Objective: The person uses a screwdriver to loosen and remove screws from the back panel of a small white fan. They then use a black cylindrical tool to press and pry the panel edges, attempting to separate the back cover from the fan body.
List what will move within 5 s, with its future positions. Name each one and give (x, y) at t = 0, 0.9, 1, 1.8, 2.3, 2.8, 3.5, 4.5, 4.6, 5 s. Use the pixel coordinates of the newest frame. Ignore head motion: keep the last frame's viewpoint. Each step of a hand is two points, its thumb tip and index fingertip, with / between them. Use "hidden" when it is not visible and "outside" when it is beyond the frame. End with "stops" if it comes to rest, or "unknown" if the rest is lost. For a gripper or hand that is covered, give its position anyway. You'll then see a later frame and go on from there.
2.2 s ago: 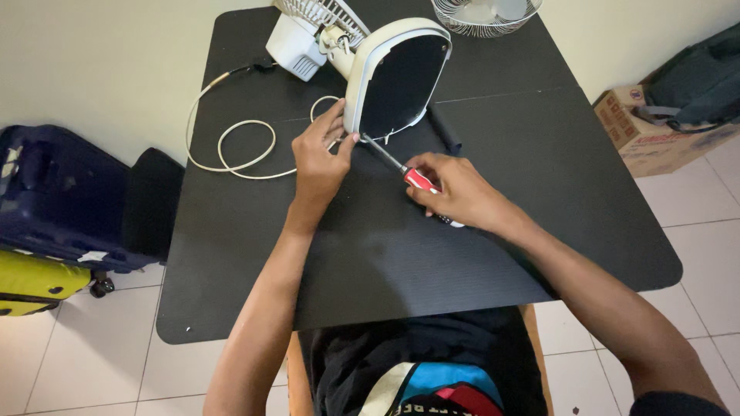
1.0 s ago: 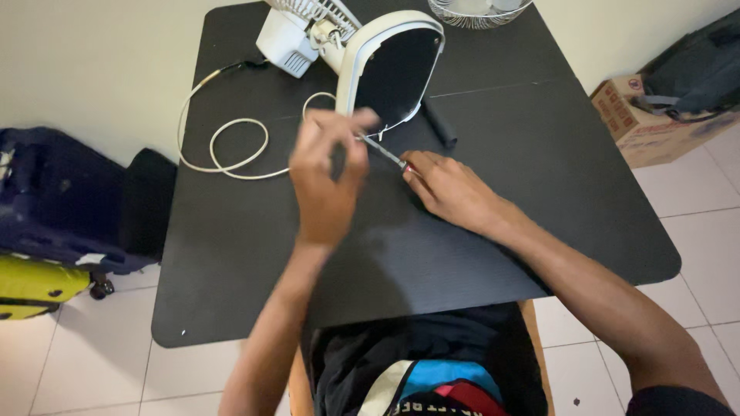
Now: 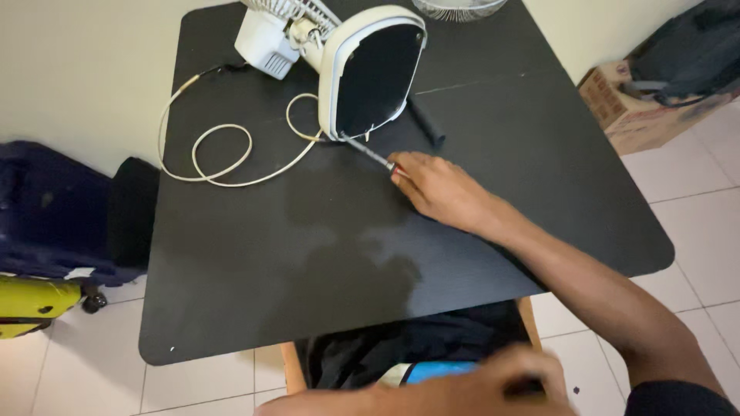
screwdriver with stars-and-stripes handle: (397, 171) (403, 167) (404, 166) (400, 166) (396, 173) (391, 167) (390, 180) (412, 178) (407, 180) (402, 178)
right hand: (395, 174)/(394, 161) (398, 170)/(398, 167) (398, 168)/(396, 163) (393, 167)/(391, 160) (392, 169)/(387, 175) (392, 179)/(396, 155) (385, 171)/(374, 183) (403, 164)/(398, 186) (400, 167)/(393, 188) (395, 162)/(387, 183)

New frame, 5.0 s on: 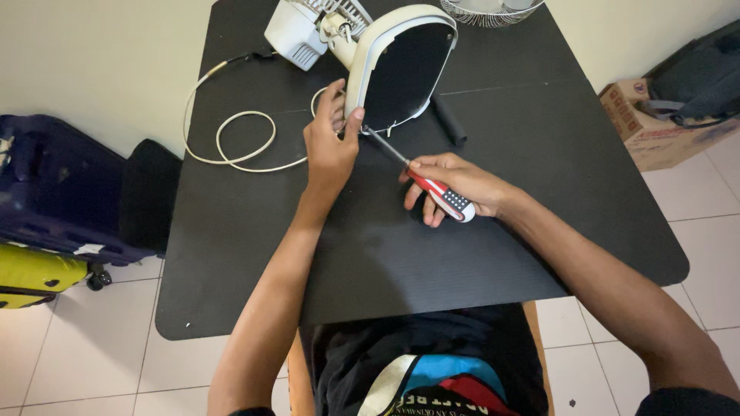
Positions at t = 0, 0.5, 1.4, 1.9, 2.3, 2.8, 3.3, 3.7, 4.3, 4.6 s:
left hand: (361, 108)/(343, 83) (362, 109)/(351, 88) (362, 109)/(352, 88) (363, 107)/(352, 86) (361, 106)/(347, 82) (361, 109)/(354, 90) (361, 109)/(352, 88) (358, 110)/(351, 88) (367, 113)/(352, 84) (384, 127)/(348, 81)
right hand: (414, 161)/(404, 181) (414, 162)/(403, 180) (411, 164)/(403, 182) (415, 164)/(404, 180) (412, 161)/(396, 179) (397, 168)/(395, 183) (405, 176)/(390, 165) (413, 182)/(396, 153) (407, 176)/(398, 152) (405, 176)/(395, 150)

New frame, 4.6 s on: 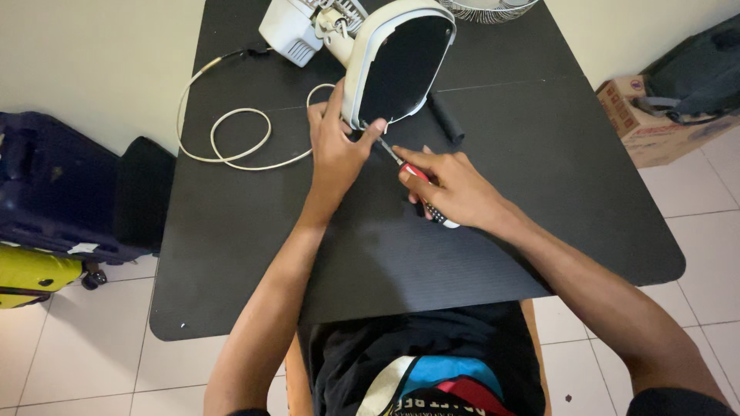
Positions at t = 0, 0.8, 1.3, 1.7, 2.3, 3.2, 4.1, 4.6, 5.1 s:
left hand: (382, 124)/(346, 77) (384, 133)/(350, 85) (385, 134)/(351, 86) (383, 134)/(348, 86) (380, 129)/(347, 86) (356, 113)/(338, 73) (307, 92)/(320, 50) (356, 104)/(339, 71) (353, 107)/(339, 76)
right hand: (403, 174)/(393, 148) (465, 110)/(449, 143) (426, 144)/(426, 160) (412, 159)/(409, 142) (412, 186)/(400, 178) (413, 165)/(405, 169) (421, 159)/(402, 168) (415, 162)/(397, 162) (414, 170)/(408, 149)

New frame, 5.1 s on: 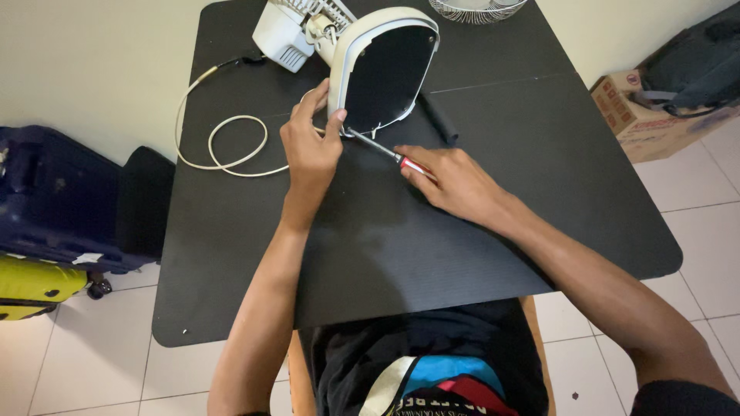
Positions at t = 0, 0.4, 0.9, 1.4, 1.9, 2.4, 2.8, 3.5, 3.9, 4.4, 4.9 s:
screwdriver with stars-and-stripes handle: (408, 165) (408, 165) (404, 173) (401, 172) (390, 180) (398, 178) (397, 176) (397, 175) (398, 174) (401, 171) (400, 178)
right hand: (405, 171)/(398, 150) (405, 172)/(399, 154) (406, 162)/(393, 172) (413, 157)/(379, 163) (401, 170)/(373, 165) (396, 172)/(378, 160) (393, 179)/(378, 161) (410, 168)/(386, 154) (395, 181)/(381, 151) (413, 169)/(389, 145) (403, 193)/(381, 154)

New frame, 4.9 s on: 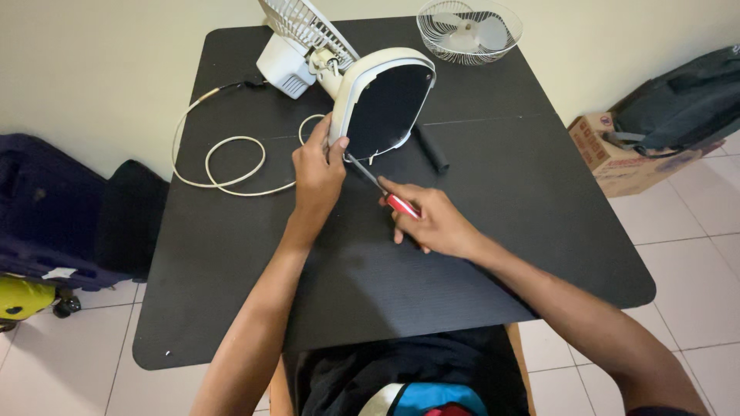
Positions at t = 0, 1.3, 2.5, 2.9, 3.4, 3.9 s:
screwdriver with stars-and-stripes handle: (397, 202) (393, 204) (418, 186) stops
right hand: (400, 217)/(379, 179) (390, 197)/(371, 191) (430, 206)/(417, 175) (435, 189)/(413, 202) (426, 192)/(420, 196) (422, 200)/(425, 189)

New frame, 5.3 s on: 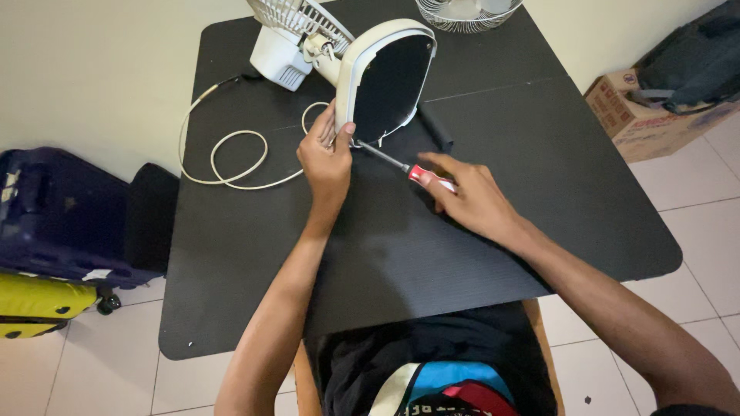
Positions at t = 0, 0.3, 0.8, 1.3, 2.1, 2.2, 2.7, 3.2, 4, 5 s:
left hand: (352, 123)/(337, 99) (352, 123)/(338, 99) (354, 123)/(337, 98) (352, 124)/(337, 100) (353, 124)/(337, 99) (354, 124)/(338, 98) (354, 123)/(338, 99) (351, 124)/(337, 99) (351, 123)/(336, 99) (351, 148)/(359, 127)
right hand: (428, 179)/(423, 167) (430, 172)/(429, 178) (435, 171)/(423, 173) (441, 177)/(416, 176) (436, 168)/(422, 167) (436, 173)/(423, 166) (432, 180)/(431, 165) (427, 183)/(427, 170) (427, 180)/(426, 167) (420, 187)/(410, 193)

